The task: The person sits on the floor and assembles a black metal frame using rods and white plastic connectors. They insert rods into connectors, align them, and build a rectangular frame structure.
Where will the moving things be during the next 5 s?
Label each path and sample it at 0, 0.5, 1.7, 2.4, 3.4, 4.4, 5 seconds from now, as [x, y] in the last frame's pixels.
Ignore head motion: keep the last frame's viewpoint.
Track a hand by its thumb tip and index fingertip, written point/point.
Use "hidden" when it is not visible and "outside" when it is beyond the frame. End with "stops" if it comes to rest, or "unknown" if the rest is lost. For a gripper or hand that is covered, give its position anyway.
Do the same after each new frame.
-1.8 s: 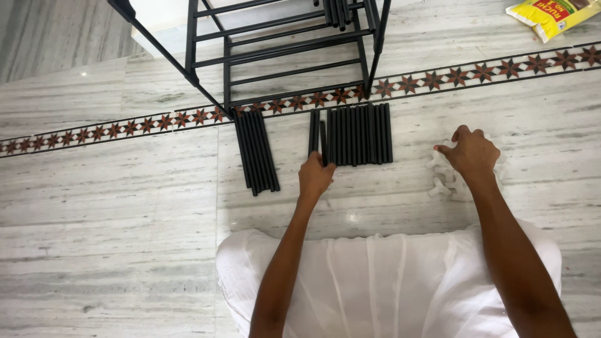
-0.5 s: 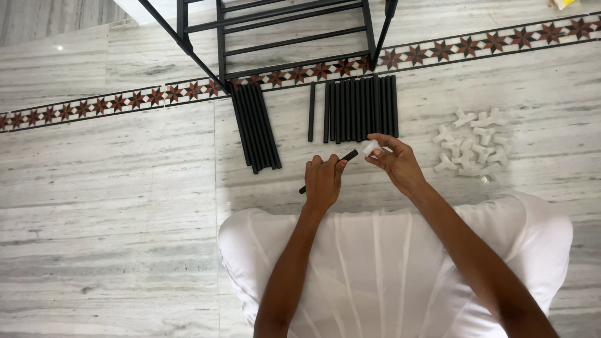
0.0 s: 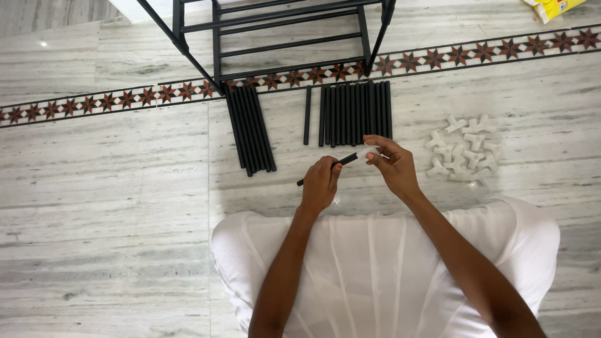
short black rod: [328, 169] [330, 168] [330, 178] [328, 182] [311, 176] [309, 155] [307, 156]
white plastic connector: [367, 152] [370, 150] [344, 138] [363, 160] [278, 158] [260, 150] [259, 150]
left hand: [341, 162]/[336, 167] [346, 165]/[337, 166] [332, 157]/[343, 167] [351, 168]/[346, 173] [299, 159]/[308, 155] [306, 151]/[304, 155] [306, 150]/[303, 152]
right hand: [368, 154]/[366, 141] [366, 155]/[367, 143] [370, 153]/[378, 127] [361, 147]/[363, 165] [430, 164]/[437, 167] [357, 166]/[360, 158] [355, 166]/[354, 158]

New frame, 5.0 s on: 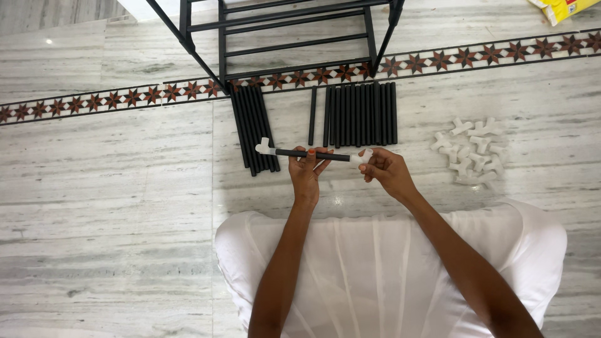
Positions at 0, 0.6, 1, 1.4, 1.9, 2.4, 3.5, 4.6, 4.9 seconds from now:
short black rod: [313, 155] [314, 156] [315, 159] [318, 163] [318, 162] [306, 167] [317, 180] [303, 169] [299, 166]
white plastic connector: [265, 147] [268, 148] [271, 144] [274, 149] [280, 162] [259, 165] [274, 162] [284, 140] [278, 141]
white plastic connector: [362, 158] [360, 161] [361, 165] [362, 171] [358, 154] [351, 175] [357, 191] [320, 194] [320, 185]
short black rod: [312, 116] [312, 116] [312, 116] [312, 116] [312, 116] [312, 116] [312, 116] [312, 116] [287, 105]
left hand: [312, 149]/[309, 150] [314, 149]/[311, 152] [319, 150]/[312, 154] [322, 155]/[314, 158] [316, 151]/[322, 158] [297, 147]/[304, 150] [301, 154]/[309, 175] [285, 141]/[291, 138] [276, 146]/[280, 130]
right hand: [361, 165]/[360, 157] [360, 168]/[358, 158] [360, 171]/[358, 164] [359, 175]/[358, 170] [356, 169]/[364, 144] [366, 159]/[349, 181] [351, 172]/[346, 180] [320, 127]/[308, 119] [300, 122]/[282, 110]

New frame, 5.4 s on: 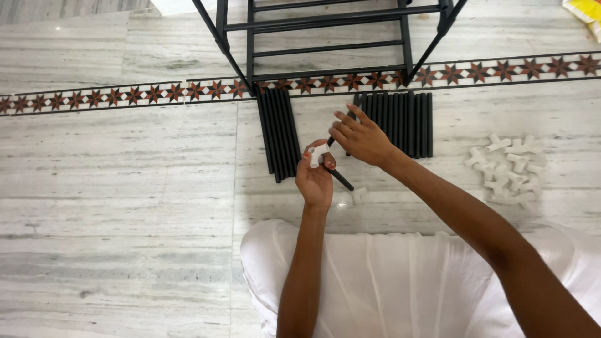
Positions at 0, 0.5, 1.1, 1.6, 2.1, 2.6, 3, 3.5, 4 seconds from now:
short black rod: [338, 177] [341, 200] hidden hidden hidden hidden hidden hidden hidden
white plastic connector: [317, 154] [341, 176] [356, 179] [360, 191] [368, 194] [370, 195] [354, 184] [350, 184] [338, 171]
short black rod: [345, 125] [428, 182] [427, 179] [430, 180] [436, 182] [432, 182] [421, 173] [415, 185] [395, 157]
left hand: [306, 156]/[323, 146] [333, 167]/[348, 174] [348, 174]/[363, 169] [354, 183]/[373, 180] [361, 185]/[376, 189] [365, 190]/[373, 192] [347, 176]/[362, 180] [343, 174]/[360, 184] [325, 166]/[349, 175]
right hand: [344, 136]/[338, 130] [402, 183]/[394, 170] [401, 181]/[391, 170] [412, 181]/[393, 177] [420, 188]/[396, 181] [415, 190]/[389, 182] [390, 184]/[388, 165] [412, 182]/[391, 173] [417, 151]/[412, 131]

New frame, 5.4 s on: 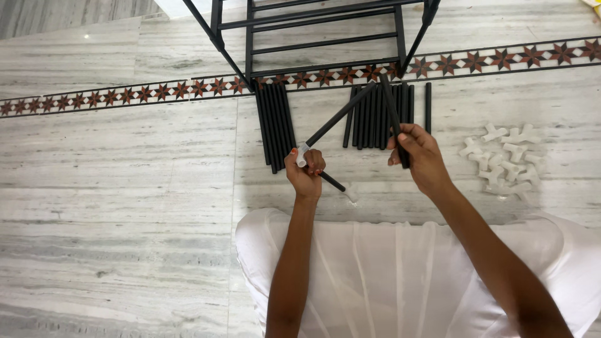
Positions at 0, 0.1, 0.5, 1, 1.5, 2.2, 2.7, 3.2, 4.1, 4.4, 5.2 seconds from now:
short black rod: [329, 179] [324, 174] [321, 170] hidden hidden hidden hidden hidden [317, 163] [318, 165] [316, 133]
white plastic connector: [301, 152] [294, 153] [298, 154] [309, 156] [320, 157] [322, 157] [321, 156] [316, 146] [308, 125] [288, 128] [287, 90]
white plastic connector: [351, 193] [349, 186] [338, 179] hidden hidden hidden hidden hidden [327, 197] [347, 201] [344, 172]
short black rod: [340, 114] [324, 108] [325, 104] [338, 106] [346, 108] [353, 113] [354, 112] [352, 102] [364, 110] [313, 90] [319, 41]
short black rod: [394, 120] [377, 138] [334, 189] [345, 188] [357, 191] [352, 196] [352, 198] [355, 184] [295, 167] [244, 149] [238, 100]
short black rod: [428, 108] [428, 108] [428, 108] [428, 108] [428, 108] [428, 108] [428, 108] [428, 108] [428, 108] [428, 111] [339, 157]
left hand: [292, 148]/[306, 169] [288, 147]/[300, 165] [292, 145]/[300, 162] [303, 147]/[313, 164] [310, 148]/[322, 165] [313, 146]/[318, 165] [311, 148]/[319, 166] [310, 150]/[324, 154] [306, 144]/[321, 147] [296, 145]/[312, 145] [318, 145]/[332, 144]
right hand: [402, 133]/[393, 129] [390, 154]/[383, 141] [350, 207]/[341, 183] [362, 213]/[350, 189] [372, 212]/[360, 191] [364, 216]/[355, 192] [358, 211]/[352, 190] [363, 199]/[358, 178] [420, 130]/[436, 122] [433, 125]/[436, 122] [341, 168]/[343, 163]

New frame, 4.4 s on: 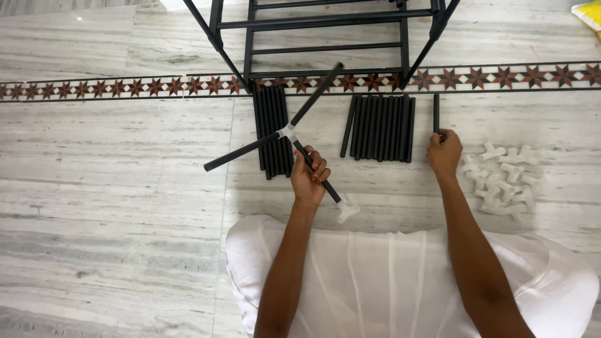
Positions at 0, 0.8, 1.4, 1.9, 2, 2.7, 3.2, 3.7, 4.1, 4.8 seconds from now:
short black rod: [317, 172] [317, 140] [314, 136] [335, 138] [338, 140] [342, 138] [336, 134] [308, 167] [320, 176] [324, 186]
white plastic connector: [288, 132] [290, 94] [306, 89] [352, 95] [357, 99] [366, 95] [360, 88] [289, 125] [290, 143] [285, 154]
white plastic connector: [346, 210] [345, 181] [325, 185] [320, 190] [322, 190] [322, 190] [320, 190] [333, 206] [353, 207] [363, 208]
short black rod: [316, 94] [326, 45] [350, 59] [408, 100] [408, 110] [420, 110] [418, 103] [326, 106] [321, 116] [307, 111]
short black rod: [242, 152] [238, 102] [258, 74] [329, 57] [349, 63] [357, 59] [353, 66] [278, 90] [271, 107] [246, 151]
short black rod: [436, 124] [348, 182] [391, 228] [374, 215] [374, 216] [373, 218] [373, 215] [378, 213] [400, 189] [396, 201]
left hand: [296, 150]/[312, 151] [319, 152]/[334, 152] [312, 147]/[331, 143] [323, 149]/[344, 151] [325, 152]/[345, 154] [326, 152]/[346, 156] [322, 149]/[339, 156] [296, 145]/[304, 152] [292, 154]/[311, 168] [288, 167]/[312, 180]
right hand: [435, 135]/[438, 131] [342, 177]/[344, 172] [393, 196]/[391, 185] [382, 208]/[374, 195] [388, 213]/[370, 197] [383, 217]/[365, 200] [371, 203]/[363, 196] [384, 190]/[370, 186] [345, 219]/[351, 199] [358, 205]/[366, 199]

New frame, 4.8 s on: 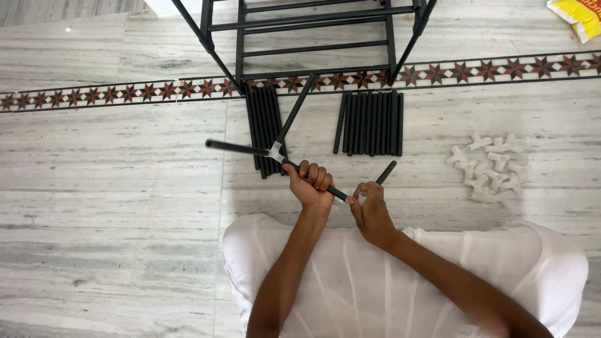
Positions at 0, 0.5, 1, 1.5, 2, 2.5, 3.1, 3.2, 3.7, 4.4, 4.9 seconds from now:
short black rod: [315, 180] [313, 179] [285, 164] [282, 163] [263, 155] [266, 151] [295, 150] [292, 152] [299, 155] [324, 132] [304, 134]
white plastic connector: [276, 151] [278, 149] [256, 126] [251, 127] [227, 121] [233, 115] [289, 98] [287, 101] [299, 103] [343, 70] [312, 74]
white plastic connector: [353, 200] [347, 206] [322, 195] [319, 194] [300, 182] [303, 182] [307, 198] [306, 199] [308, 204] [322, 191] [311, 188]
short black rod: [296, 109] [301, 110] [287, 94] [281, 92] [255, 84] [255, 96] [266, 78] [274, 75] [288, 74] [331, 55] [307, 48]
short black rod: [238, 148] [246, 136] [245, 102] [238, 106] [229, 99] [265, 71] [352, 77] [359, 83] [375, 91] [419, 78] [390, 74]
short black rod: [379, 180] [392, 161] [357, 163] [354, 160] [329, 149] [318, 157] [305, 158] [302, 158] [307, 159] [324, 154] [311, 153]
short black rod: hidden hidden hidden [397, 128] [383, 160] [356, 187] [363, 190] [361, 193] [363, 203] [373, 203] [355, 195]
left hand: [280, 163]/[303, 175] [284, 163]/[306, 174] [271, 155]/[292, 170] [266, 153]/[288, 169] [246, 149]/[269, 162] [258, 145]/[277, 156] [286, 151]/[303, 162] [283, 152]/[300, 165] [290, 154]/[305, 170] [312, 160]/[320, 176] [305, 160]/[308, 174]
right hand: [348, 197]/[356, 192] [339, 207]/[348, 205] [392, 150]/[398, 140] [395, 150]/[399, 152] [365, 168]/[364, 153] [349, 190]/[331, 180] [359, 194]/[334, 189] [358, 197]/[333, 192] [357, 207]/[333, 199] [352, 200]/[346, 194] [361, 179]/[359, 172]

